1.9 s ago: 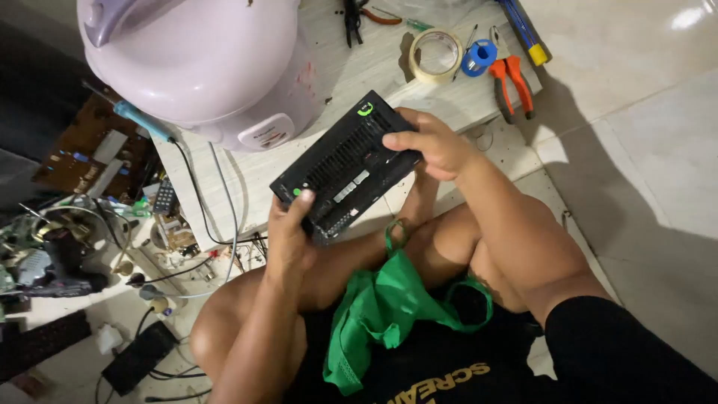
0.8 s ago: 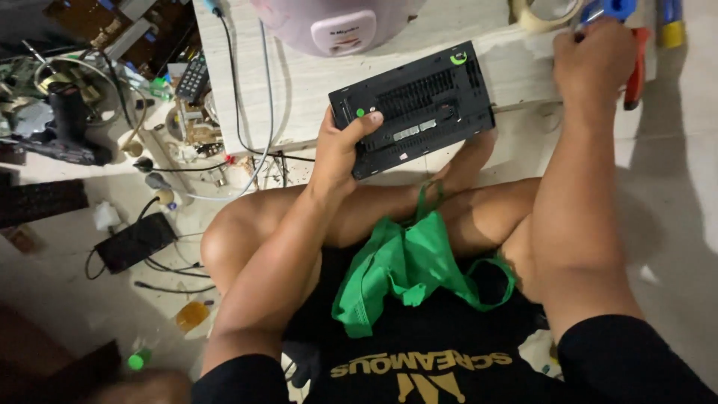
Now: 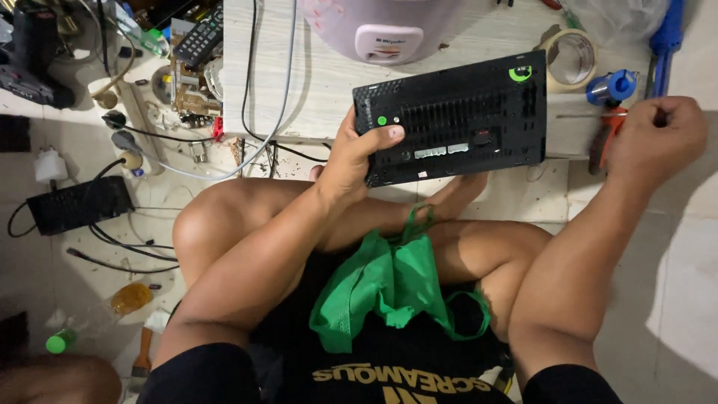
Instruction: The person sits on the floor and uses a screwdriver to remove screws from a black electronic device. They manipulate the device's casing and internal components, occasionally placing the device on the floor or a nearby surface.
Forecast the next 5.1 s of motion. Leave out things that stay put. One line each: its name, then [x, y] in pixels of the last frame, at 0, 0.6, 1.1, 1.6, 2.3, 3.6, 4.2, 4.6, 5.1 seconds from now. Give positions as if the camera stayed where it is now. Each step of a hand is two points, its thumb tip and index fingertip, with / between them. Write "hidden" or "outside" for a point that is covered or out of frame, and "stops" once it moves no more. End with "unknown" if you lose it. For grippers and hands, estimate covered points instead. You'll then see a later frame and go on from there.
black electronic device: [450, 119] [447, 118] [449, 115] [449, 115] [453, 118] [455, 119] [453, 120] [450, 123] [445, 134]
thin metal screwdriver: [606, 116] [591, 109] [579, 102] hidden hidden hidden hidden hidden hidden
right hand: [656, 114]/[651, 111] [618, 108]/[610, 102] [593, 105]/[587, 96] [561, 104]/[556, 101] [562, 91]/[548, 102] [545, 91]/[539, 95] [543, 93]/[536, 94] [541, 91]/[536, 89] [542, 86]/[536, 82]

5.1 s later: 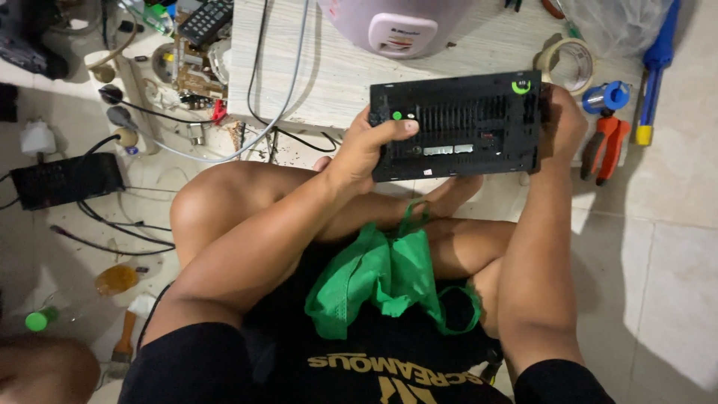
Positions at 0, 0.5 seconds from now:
black electronic device: [455, 127] [441, 140]
right hand: [545, 90]/[540, 86] [586, 93]/[601, 79]

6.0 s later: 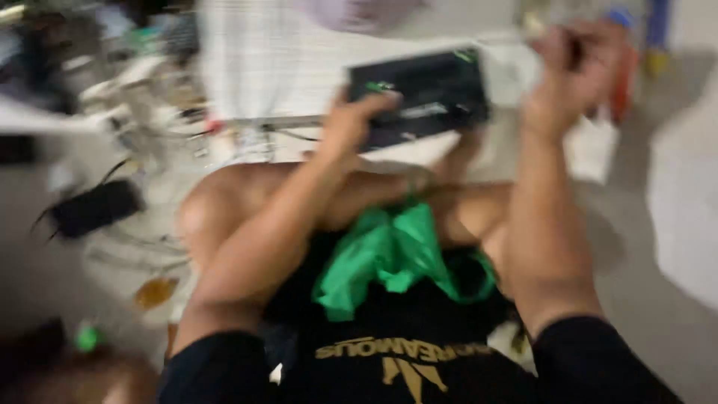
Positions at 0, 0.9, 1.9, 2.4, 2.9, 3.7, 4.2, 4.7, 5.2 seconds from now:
black electronic device: [417, 98] [417, 83] stops
thin metal screwdriver: [527, 43] [531, 68] hidden hidden [500, 69] stops
left hand: [393, 99]/[380, 88] [384, 83]/[369, 75] stops
right hand: [557, 32]/[578, 36] [547, 47]/[559, 62] unknown

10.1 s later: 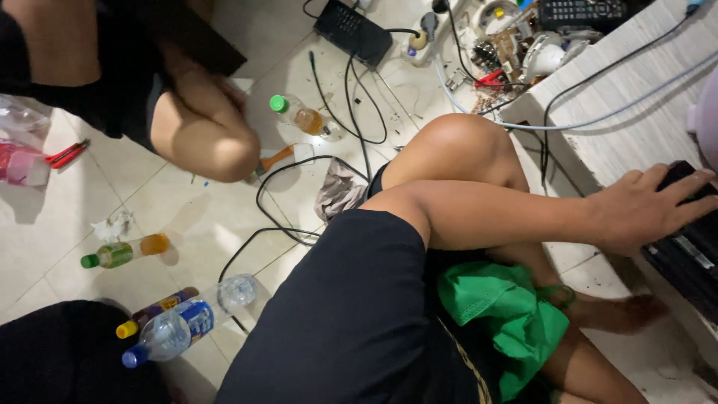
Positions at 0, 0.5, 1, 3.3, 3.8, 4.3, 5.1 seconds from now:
black electronic device: [693, 238] [693, 238] [693, 238] [693, 238] [693, 238] [693, 238] outside
left hand: [653, 222]/[717, 198] [650, 228]/[717, 195] [634, 252]/outside outside outside [696, 241]/outside [643, 246]/[693, 215]

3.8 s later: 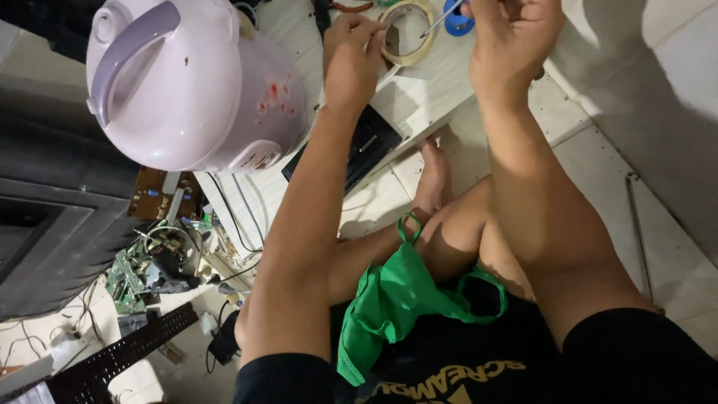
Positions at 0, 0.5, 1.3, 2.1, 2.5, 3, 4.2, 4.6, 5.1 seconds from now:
black electronic device: [342, 153] [342, 153] [350, 139] [342, 145] stops
thin metal screwdriver: [447, 13] [373, 99] [299, 184] [297, 187] [297, 187] [301, 186] [298, 192] [300, 188] hidden
left hand: [377, 33]/[380, 25] [298, 203]/[285, 187] [338, 194]/[309, 170] [340, 197]/[298, 169] [340, 198]/[302, 165] [342, 200]/[302, 170] [342, 200]/[301, 169] [342, 198]/[302, 166] [338, 195]/[301, 163]

